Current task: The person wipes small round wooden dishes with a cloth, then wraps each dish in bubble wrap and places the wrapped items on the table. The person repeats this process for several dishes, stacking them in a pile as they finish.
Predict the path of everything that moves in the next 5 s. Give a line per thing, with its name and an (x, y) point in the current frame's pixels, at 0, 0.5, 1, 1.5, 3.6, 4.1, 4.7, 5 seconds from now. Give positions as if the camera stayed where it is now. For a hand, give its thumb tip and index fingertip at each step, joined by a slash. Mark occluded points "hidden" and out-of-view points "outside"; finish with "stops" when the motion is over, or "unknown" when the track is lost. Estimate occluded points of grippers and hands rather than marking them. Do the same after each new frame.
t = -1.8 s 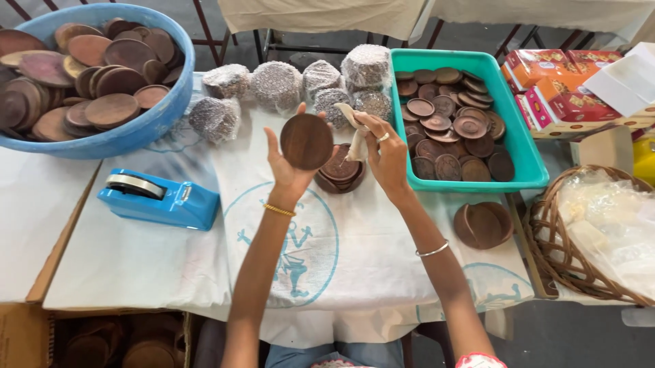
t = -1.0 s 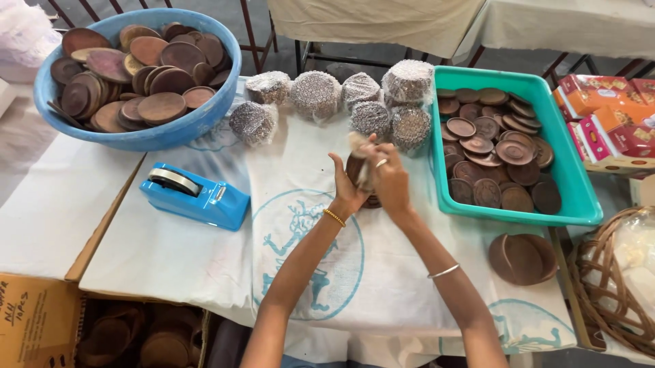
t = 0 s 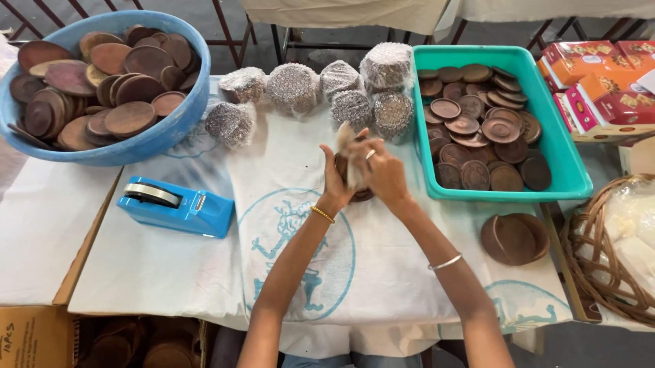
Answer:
round wooden coaster dish: (344, 166) (331, 145) (349, 169) (348, 169) (334, 177) (334, 177) (334, 177) hidden
beige wiping cloth: (351, 153) (422, 135) (456, 128) (447, 135) (446, 153) stops
bubble wrap sheet: hidden hidden hidden hidden hidden (381, 60) (335, 132) (336, 138)
left hand: (318, 143)/(366, 132) (333, 134)/(327, 118) (345, 163)/(341, 129) (344, 189)/(347, 145) unknown
right hand: (358, 158)/(354, 147) (423, 134)/(427, 119) (458, 122)/(471, 106) (451, 127)/(461, 111) (426, 141)/(441, 105) (364, 170)/(404, 99) (372, 147)/(401, 150) (352, 169)/(372, 131)

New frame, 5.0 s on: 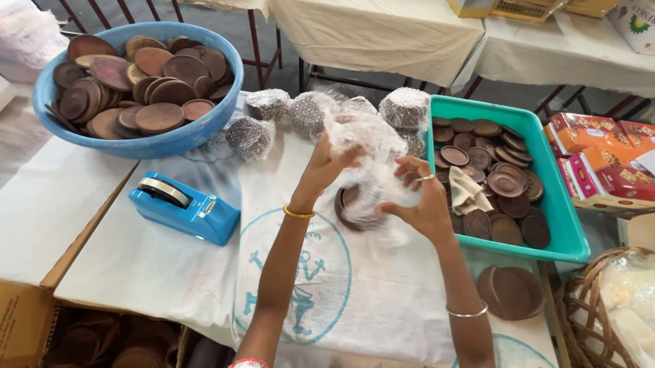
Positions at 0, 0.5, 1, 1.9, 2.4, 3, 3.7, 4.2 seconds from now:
bubble wrap sheet: (370, 164) (353, 195) (351, 206) (353, 204) (354, 217) (352, 216) (375, 221) (365, 216)
left hand: (359, 150)/(347, 121) (364, 159)/(356, 138) (338, 153)/(339, 146) (345, 154)/(359, 149) (389, 186)/(389, 163) (392, 176)/(387, 174) (407, 202)/(393, 207) (395, 175)/(390, 178)
right hand: (383, 194)/(406, 161) (389, 195)/(390, 177) (427, 169)/(427, 164) (400, 173)/(402, 168) (403, 174)/(406, 178) (395, 177)/(400, 168) (415, 167)/(423, 166) (408, 176)/(409, 169)

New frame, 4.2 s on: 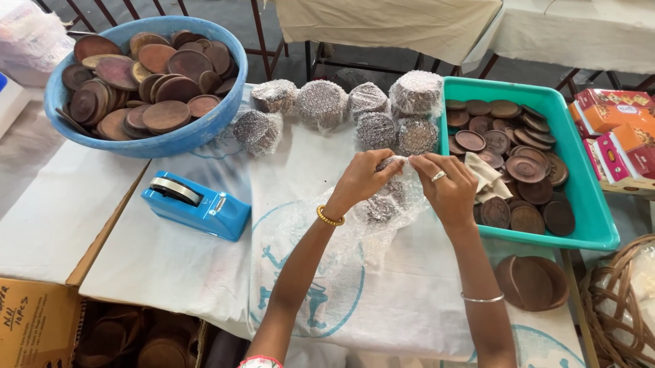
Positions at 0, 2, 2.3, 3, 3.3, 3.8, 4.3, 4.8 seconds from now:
bubble wrap sheet: (370, 206) (349, 191) (355, 200) (366, 179) (388, 199) (373, 184) (383, 202) (379, 203)
left hand: (401, 163)/(396, 167) (343, 155)/(346, 151) (352, 156)/(351, 153) (316, 130)/(314, 128) (335, 143)/(334, 143) (348, 152)/(341, 151) (345, 153)/(350, 132) (354, 137)/(348, 136)

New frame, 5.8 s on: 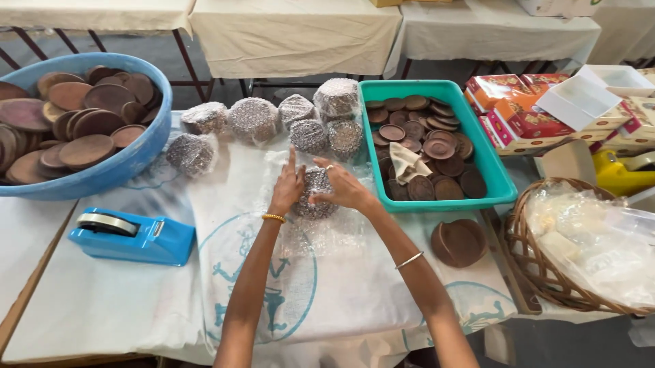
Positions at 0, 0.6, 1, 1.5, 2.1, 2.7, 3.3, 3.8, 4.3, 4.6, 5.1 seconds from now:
stack of wooden dishes in round holder: (315, 193) (308, 193) (307, 195) (309, 198) (311, 195) (305, 206) (305, 205) (311, 188) stops
bubble wrap sheet: (317, 204) (308, 201) (305, 204) (309, 203) (315, 194) (293, 214) (296, 215) (300, 198) stops
left hand: (308, 167)/(293, 147) (286, 161)/(264, 132) (285, 171)/(300, 155) (287, 160)/(282, 157) (312, 218)/(325, 203) outside/(481, 367) (439, 334)/(464, 306) (314, 212)/(306, 161) (307, 221)/(301, 162) (313, 217)/(308, 160) (311, 222)/(306, 161)
right hand: (310, 199)/(317, 158) (321, 221)/(306, 175) (319, 222)/(302, 175) (326, 222)/(302, 182) (329, 226)/(307, 185) (328, 232)/(305, 185) (325, 230)/(308, 184) (321, 218)/(315, 157) (330, 221)/(322, 164) (342, 223)/(343, 165) (329, 230)/(319, 164)

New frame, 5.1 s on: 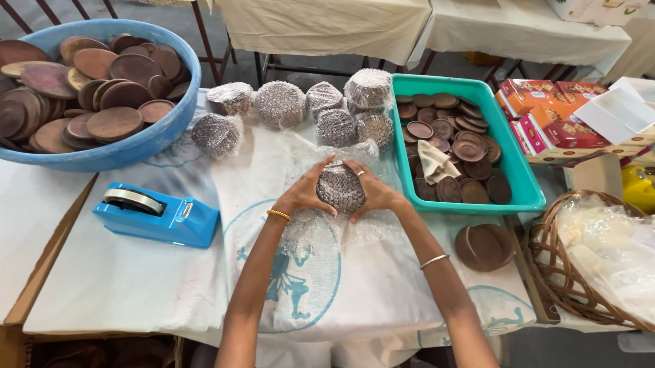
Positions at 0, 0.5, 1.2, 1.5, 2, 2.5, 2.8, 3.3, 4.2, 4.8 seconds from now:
bubble wrap sheet: (338, 196) (342, 193) (350, 171) (348, 182) (351, 189) (349, 187) (349, 187) (342, 194) (350, 195) (349, 199)
left hand: (336, 217)/(334, 153) (331, 219)/(325, 156) (336, 165)/(327, 182) (337, 167)/(322, 187) (335, 178)/(317, 175) (307, 165)/(291, 134) (319, 171)/(292, 141) (311, 167)/(286, 151) (328, 159)/(328, 161) (327, 153)/(325, 149)
right hand: (353, 226)/(347, 157) (351, 216)/(356, 155) (373, 158)/(382, 165) (369, 168)/(378, 182) (370, 196)/(378, 174) (404, 169)/(414, 142) (362, 187)/(374, 149) (356, 191)/(355, 184) (351, 163)/(356, 146) (336, 173)/(347, 158)

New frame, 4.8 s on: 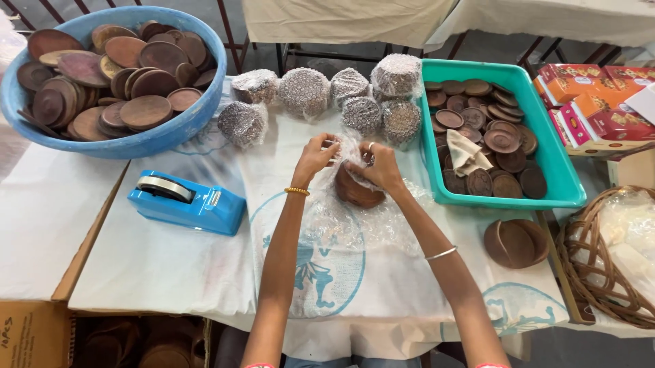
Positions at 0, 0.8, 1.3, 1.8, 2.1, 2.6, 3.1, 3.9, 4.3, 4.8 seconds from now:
bubble wrap sheet: (358, 194) (365, 198) (362, 197) (361, 195) (357, 196) (350, 194) (366, 189) (369, 186) (356, 197) (364, 193)
left hand: (338, 144)/(336, 140) (353, 175)/(361, 150) (350, 175)/(357, 146) (352, 177)/(358, 160) (356, 180)/(361, 155) (360, 183)/(362, 153) (371, 178)/(374, 151) (371, 177)/(377, 153) (367, 181)/(361, 147) (366, 183)/(369, 154)
right hand: (346, 165)/(358, 149) (373, 172)/(372, 165) (363, 167)/(359, 160) (364, 161)/(372, 150) (363, 161)/(371, 152) (334, 156)/(337, 143) (186, 173)/(217, 186) (279, 170)/(290, 168) (356, 147)/(362, 158) (366, 170)/(388, 165)

